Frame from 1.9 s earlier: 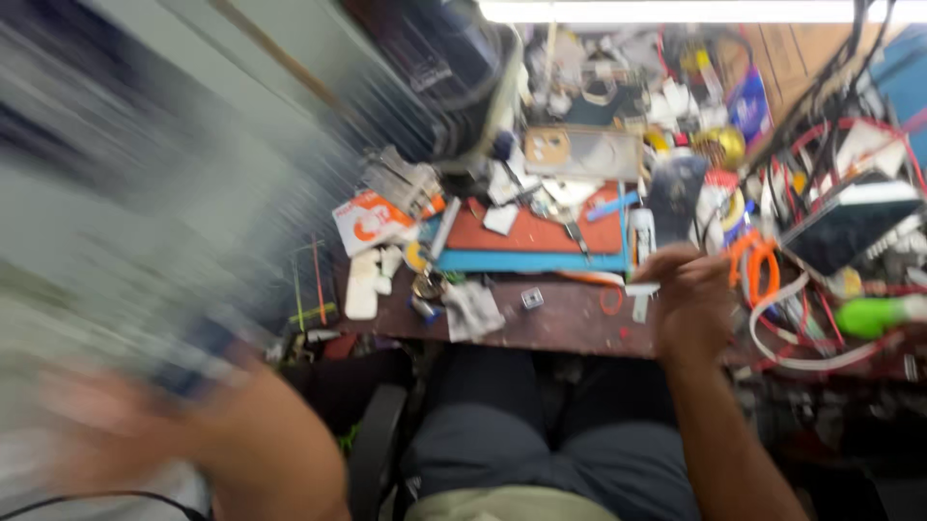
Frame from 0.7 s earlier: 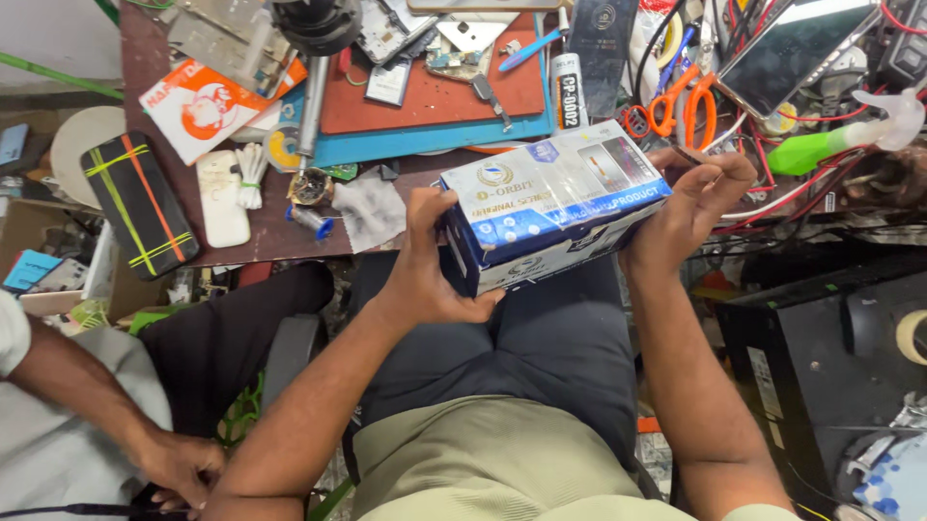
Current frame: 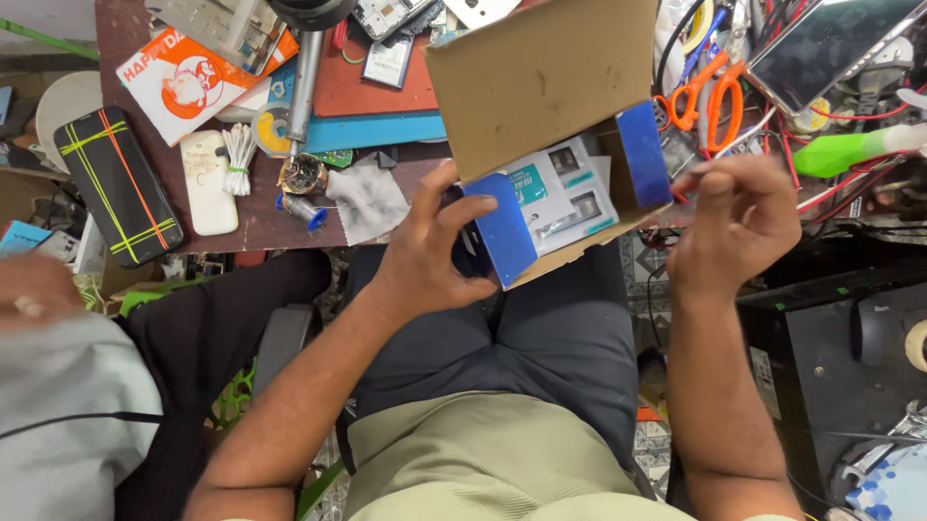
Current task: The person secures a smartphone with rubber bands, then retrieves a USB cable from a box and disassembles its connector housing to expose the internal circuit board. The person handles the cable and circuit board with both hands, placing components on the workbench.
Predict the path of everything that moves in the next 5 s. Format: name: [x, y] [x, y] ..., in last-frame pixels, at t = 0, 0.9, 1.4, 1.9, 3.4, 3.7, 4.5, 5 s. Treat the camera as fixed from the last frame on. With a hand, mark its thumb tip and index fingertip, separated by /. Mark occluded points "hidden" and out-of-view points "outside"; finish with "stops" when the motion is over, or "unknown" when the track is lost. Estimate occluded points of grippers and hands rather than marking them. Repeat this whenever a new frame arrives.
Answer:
blue and white cardboard box: [558, 181] [517, 150] stops
gold pouch with red logo: hidden hidden [548, 122] [564, 103] [540, 140] [545, 132] [571, 124] [571, 121]
small black circuit board: [687, 184] [608, 194] [596, 179] [573, 189] [623, 149] [625, 149] [635, 147] [633, 153]
left hand: [504, 271]/[491, 196] [548, 147]/[543, 141] [499, 156]/[482, 94] [513, 124]/[520, 145] [564, 168]/[569, 162] [563, 169]/[560, 149] [556, 161]/[559, 150] [555, 157]/[558, 147]
right hand: [709, 168]/[715, 171] [609, 203]/[631, 197] [597, 187]/[616, 184] [560, 199]/[581, 211] [658, 147]/[657, 142] [661, 145]/[661, 142] [674, 139]/[674, 138] [668, 144]/[668, 138]

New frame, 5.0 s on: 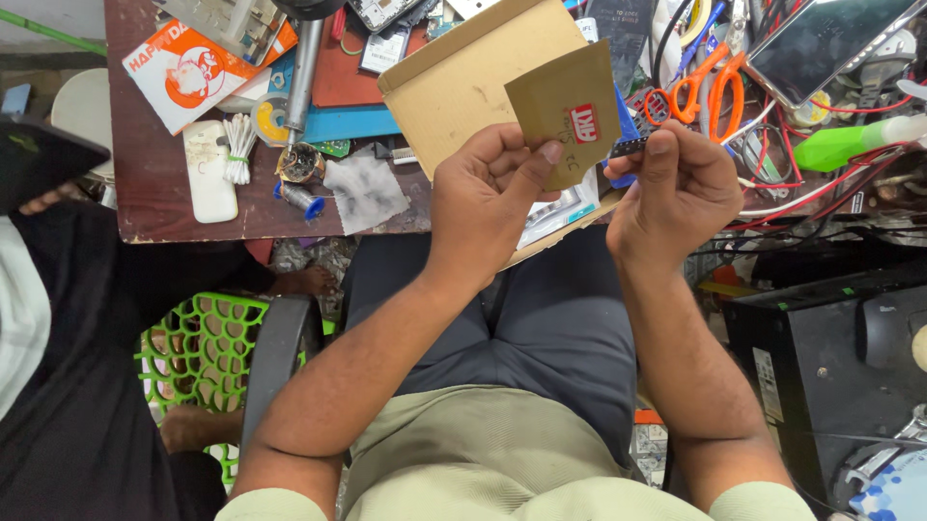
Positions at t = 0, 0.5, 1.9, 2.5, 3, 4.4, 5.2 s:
blue and white cardboard box: [500, 137] [500, 137] [500, 137] [500, 137] [500, 137] [533, 178] hidden
left hand: [551, 148]/[554, 139] [556, 156]/[561, 136] [568, 156]/[564, 140] [573, 152]/[576, 135] [482, 144]/[481, 126] [492, 264]/[472, 179] [240, 381]/outside
right hand: [665, 137]/[666, 131] [666, 136]/[666, 131] [631, 138]/[639, 114] [623, 153]/[624, 125] [625, 139]/[633, 113] [621, 207]/[619, 150] [728, 114]/[751, 79]

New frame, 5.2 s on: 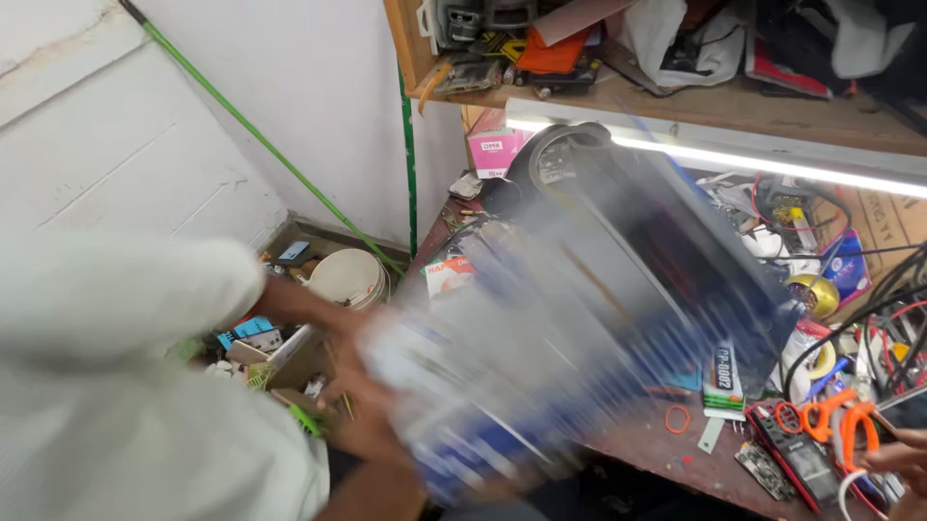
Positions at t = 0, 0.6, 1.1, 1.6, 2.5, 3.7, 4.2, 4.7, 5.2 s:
black neckband earphones: [471, 234] [485, 268] [490, 279] [330, 229] [683, 460] [633, 468] outside outside outside
right hand: [861, 458]/[881, 436] [780, 434]/[786, 426] [764, 452]/[767, 449] [652, 479]/[653, 465] [626, 413]/[625, 393] [720, 344]/[734, 338] outside/[675, 510] outside outside

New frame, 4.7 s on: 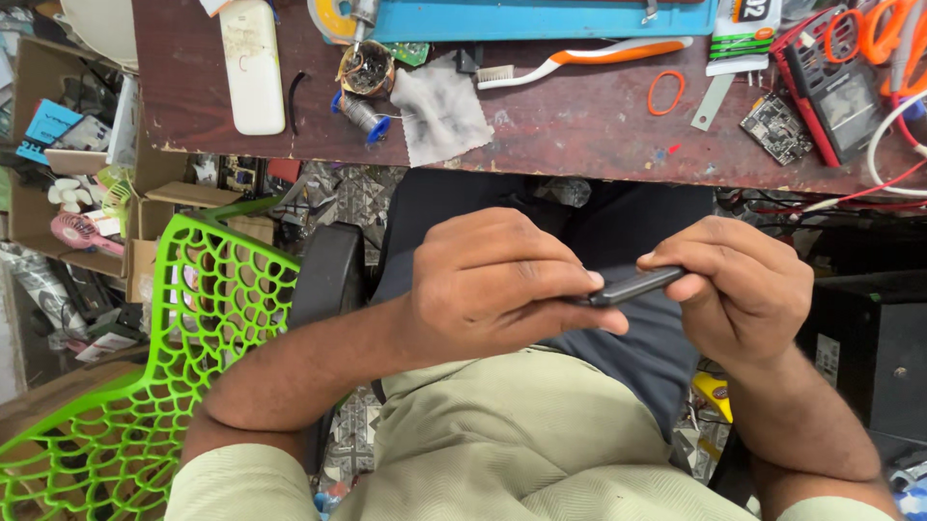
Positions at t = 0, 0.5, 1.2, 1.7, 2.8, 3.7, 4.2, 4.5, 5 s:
black neckband earphones: [626, 287] [616, 264] [471, 207] [421, 316] [670, 215] [501, 191] outside [389, 66] [409, 51]
left hand: [618, 325]/[588, 278] [603, 262]/[524, 236] [464, 166]/[454, 59] [48, 302]/outside [623, 250]/[674, 202] [502, 253]/[455, 136] [612, 45]/outside [595, 117]/[595, 94] [583, 123]/[598, 97]
right hand: [652, 278]/[657, 252] [628, 282]/[662, 250] [527, 297]/[524, 270] [599, 274]/[590, 263] [657, 185]/[702, 145] [811, 156]/[811, 112] outside outside [563, 214]/[571, 224]

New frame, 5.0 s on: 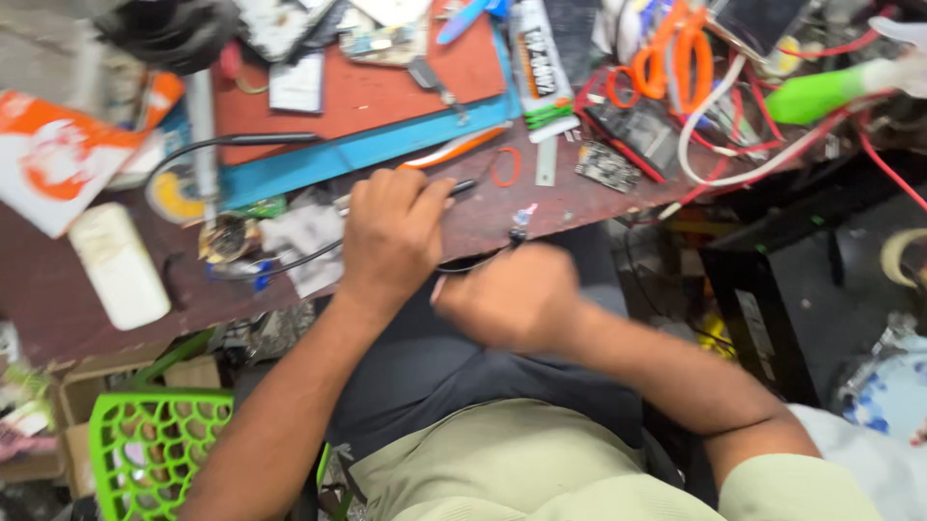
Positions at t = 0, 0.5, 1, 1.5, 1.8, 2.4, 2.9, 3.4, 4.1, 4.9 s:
black neckband earphones: [261, 203] [261, 202] [255, 207] [250, 212] [249, 206] [295, 209] [258, 205] [260, 201] [284, 197] [280, 198]
thin metal blade: [546, 161] [546, 161] [546, 159] [627, 206] [566, 171] [551, 171] [546, 167] [538, 176] [546, 160] [569, 160]
left hand: [446, 207]/[448, 184] [442, 210]/[447, 187] [445, 212]/[444, 191] [442, 212]/[444, 197] [433, 226]/[447, 197] [430, 225]/[452, 194] [437, 226]/[455, 189] [441, 229]/[454, 189] [441, 217]/[445, 196] [441, 218]/[449, 187]
right hand: [456, 292]/[466, 300] [503, 240]/[510, 236] [540, 246]/[547, 192] [593, 192]/[606, 190] [573, 191]/[578, 169] [560, 185]/[562, 172] [571, 187]/[565, 170] [556, 188]/[553, 177] [575, 175]/[567, 168] [580, 162]/[582, 160]

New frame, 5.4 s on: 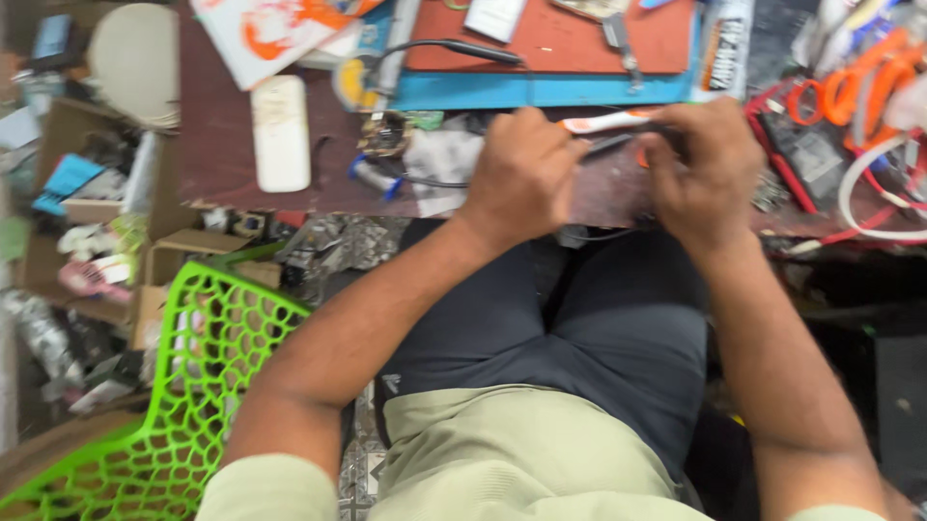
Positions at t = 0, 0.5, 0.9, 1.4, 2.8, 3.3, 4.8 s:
black neckband earphones: [442, 130] [429, 137] [422, 150] [433, 153] [660, 107] [679, 129] [699, 175]
thin metal blade: [701, 147] [683, 122] hidden hidden [679, 155] [700, 195] [715, 213]
left hand: [570, 170]/[581, 147] [576, 168]/[579, 159] [571, 173]/[578, 156] [569, 157]/[572, 144] [643, 91]/[671, 89] [656, 131]/[681, 132] [674, 206]/[685, 180]
right hand: [649, 133]/[665, 126] [680, 124]/[687, 117] [634, 159]/[632, 159] [647, 149]/[647, 148] [671, 172]/[689, 142] [683, 196]/[708, 184] [691, 215]/[744, 206]

